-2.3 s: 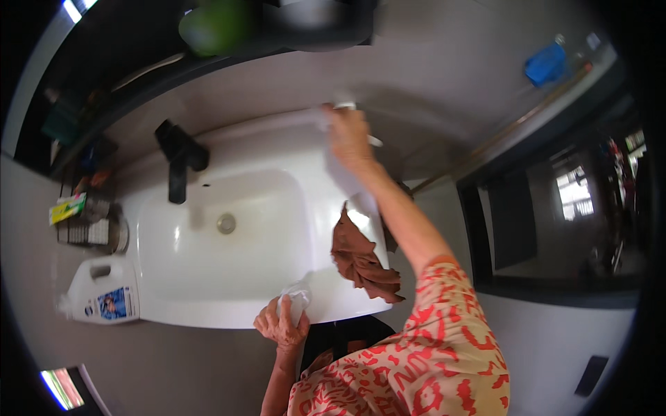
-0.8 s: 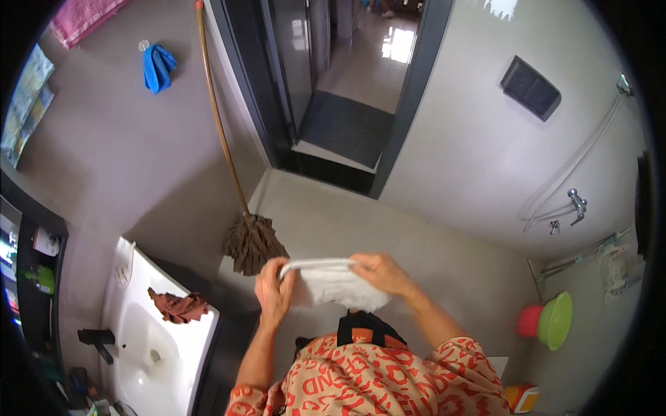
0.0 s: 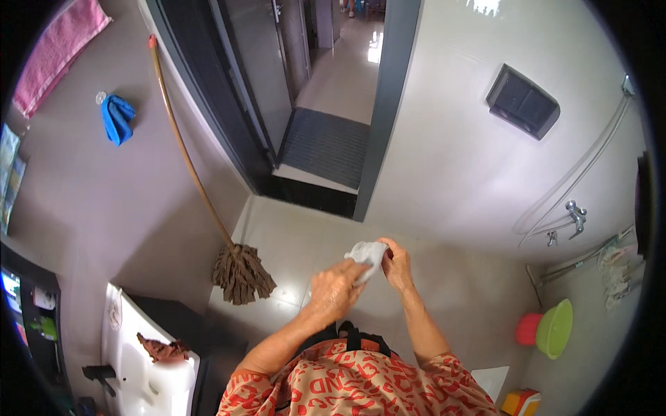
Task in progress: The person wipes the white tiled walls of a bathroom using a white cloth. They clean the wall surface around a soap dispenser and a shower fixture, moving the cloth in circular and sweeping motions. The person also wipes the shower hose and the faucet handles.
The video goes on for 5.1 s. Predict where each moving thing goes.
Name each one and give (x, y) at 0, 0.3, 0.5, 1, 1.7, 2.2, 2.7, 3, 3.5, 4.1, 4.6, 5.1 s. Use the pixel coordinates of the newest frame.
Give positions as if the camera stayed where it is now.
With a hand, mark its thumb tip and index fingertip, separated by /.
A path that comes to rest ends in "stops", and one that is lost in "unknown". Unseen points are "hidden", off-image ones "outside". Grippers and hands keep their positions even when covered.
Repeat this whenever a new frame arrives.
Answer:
white cleaning cloth: (366, 257) (360, 228) (354, 226) (417, 169) (425, 149) (454, 54) (457, 45) (487, 29) (460, 23) (537, 24) (559, 40) (490, 2)
left hand: (363, 279)/(363, 267) (364, 268)/(374, 250) (365, 264)/(377, 246) (397, 165)/(383, 148) (368, 136)/(362, 132) (395, 60)/(377, 38) (410, 60)/(384, 32) (410, 62)/(386, 34) (408, 61)/(383, 35) (399, 62)/(373, 37) (398, 63)/(369, 40) (407, 64)/(382, 39)
right hand: (378, 252)/(377, 243) (389, 223)/(365, 216) (383, 219)/(359, 210) (429, 182)/(422, 152) (440, 154)/(438, 139) (420, 72)/(437, 48) (425, 62)/(443, 61) (444, 44)/(460, 42) (433, 38)/(446, 31) (520, 25)/(534, 16) (549, 37)/(569, 38) (462, 12)/(475, 0)

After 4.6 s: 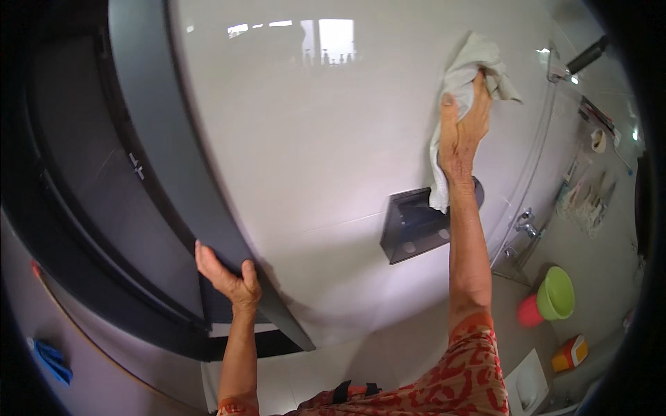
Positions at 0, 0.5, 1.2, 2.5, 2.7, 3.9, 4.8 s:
white cleaning cloth: (463, 88) (335, 100) (438, 76) (519, 93) (523, 120) (462, 86) (477, 82)
left hand: (249, 260)/(203, 246) (259, 258)/(214, 242) (250, 260)/(204, 245) (227, 261)/(183, 250) unknown
right hand: (447, 96)/(477, 72) (295, 149)/(308, 114) (400, 86)/(431, 48) (505, 96)/(522, 83) (516, 123)/(528, 118) (448, 106)/(467, 74) (461, 90)/(485, 59)

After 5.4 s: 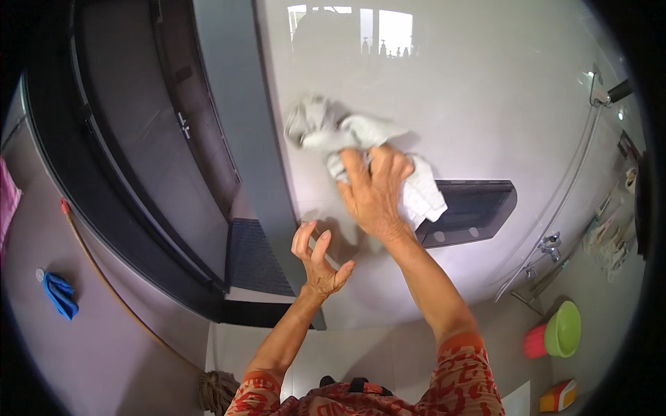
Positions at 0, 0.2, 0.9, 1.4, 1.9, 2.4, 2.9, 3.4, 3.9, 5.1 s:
white cleaning cloth: (362, 144) (344, 206) (346, 136) (345, 254) (361, 199) (384, 185) (335, 249) (314, 165) (346, 267) (333, 177)
left hand: (358, 262)/(329, 233) (338, 273)/(310, 246) (319, 260)/(296, 232) (313, 275)/(283, 238) (310, 263)/(281, 237) (312, 257)/(259, 224) (284, 246)/(263, 219) (246, 250)/(265, 221) (248, 250)/(271, 222) (301, 249)/(266, 222)
right hand: (347, 177)/(337, 155) (331, 227)/(320, 219) (334, 158)/(325, 143) (336, 260)/(334, 257) (366, 209)/(367, 191) (369, 196)/(374, 180) (334, 251)/(335, 242) (301, 186)/(288, 173) (320, 277)/(316, 273) (325, 190)/(311, 179)

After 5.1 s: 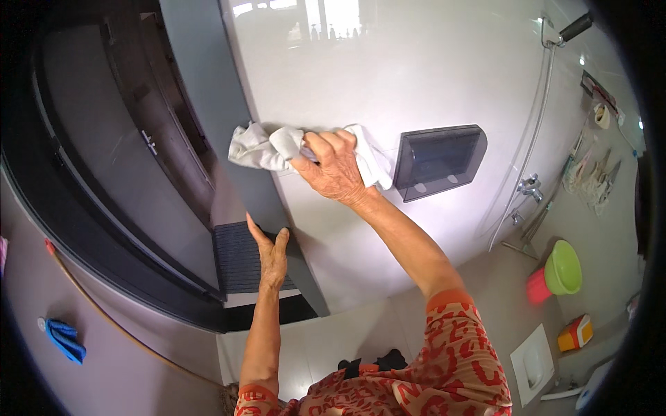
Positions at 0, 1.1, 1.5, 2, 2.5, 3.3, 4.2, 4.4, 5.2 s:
white cleaning cloth: (307, 149) (422, 117) (486, 113) (498, 203) (500, 205) (502, 217) (542, 141) (521, 91) (524, 73)
left hand: (288, 230)/(249, 211) (340, 211)/(311, 200) (390, 202)/(379, 191) (485, 179)/(476, 171) (477, 199)/(474, 195) (501, 238)/(488, 212) (508, 188)/(502, 164) (432, 158)/(413, 141) (354, 171)/(318, 162)
right hand: (302, 163)/(286, 154) (435, 120)/(434, 106) (496, 121)/(490, 115) (512, 179)/(495, 176) (519, 178)/(508, 174) (517, 200)/(514, 194) (549, 138)/(553, 133) (516, 91)/(527, 84) (518, 51)/(532, 40)

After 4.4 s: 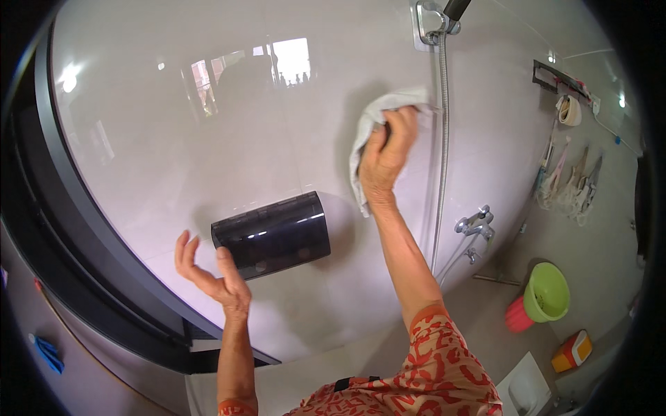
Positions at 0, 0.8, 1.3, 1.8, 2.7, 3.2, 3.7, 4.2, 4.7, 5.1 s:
white cleaning cloth: (375, 125) (399, 94) (381, 116) (403, 198) (388, 163) (402, 219) (377, 216) (364, 196) (405, 216) (393, 240)
left hand: (220, 250)/(193, 238) (201, 253)/(170, 248) stops
right hand: (370, 128)/(381, 112) (384, 67)/(403, 42) (367, 118)/(371, 84) (409, 182)/(428, 168) (374, 153)/(396, 130) (410, 203)/(431, 195) (362, 209)/(385, 190) (338, 200)/(351, 174) (410, 202)/(429, 192) (408, 220)/(425, 217)

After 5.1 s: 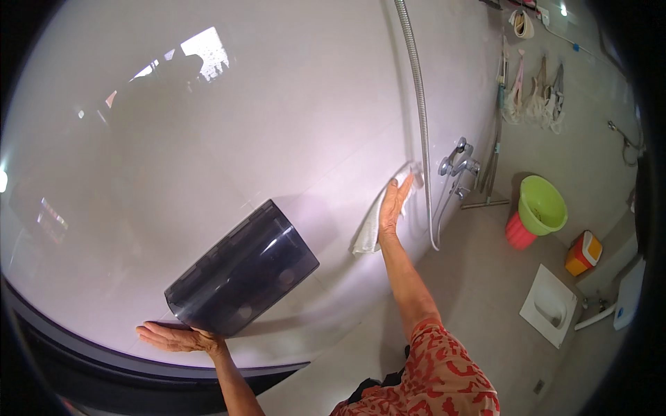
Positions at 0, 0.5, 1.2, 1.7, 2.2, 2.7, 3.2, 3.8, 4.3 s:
white cleaning cloth: (383, 208) (350, 135) (383, 147) (350, 104) (321, 97) (346, 221) (352, 174) (393, 239) (341, 229)
right hand: (394, 180)/(409, 171) (310, 153)/(326, 107) (363, 142)/(384, 109) (318, 127)/(316, 80) (287, 128)/(265, 86) (320, 242)/(312, 216) (328, 178)/(338, 140) (397, 211)/(413, 205) (314, 243)/(319, 214)

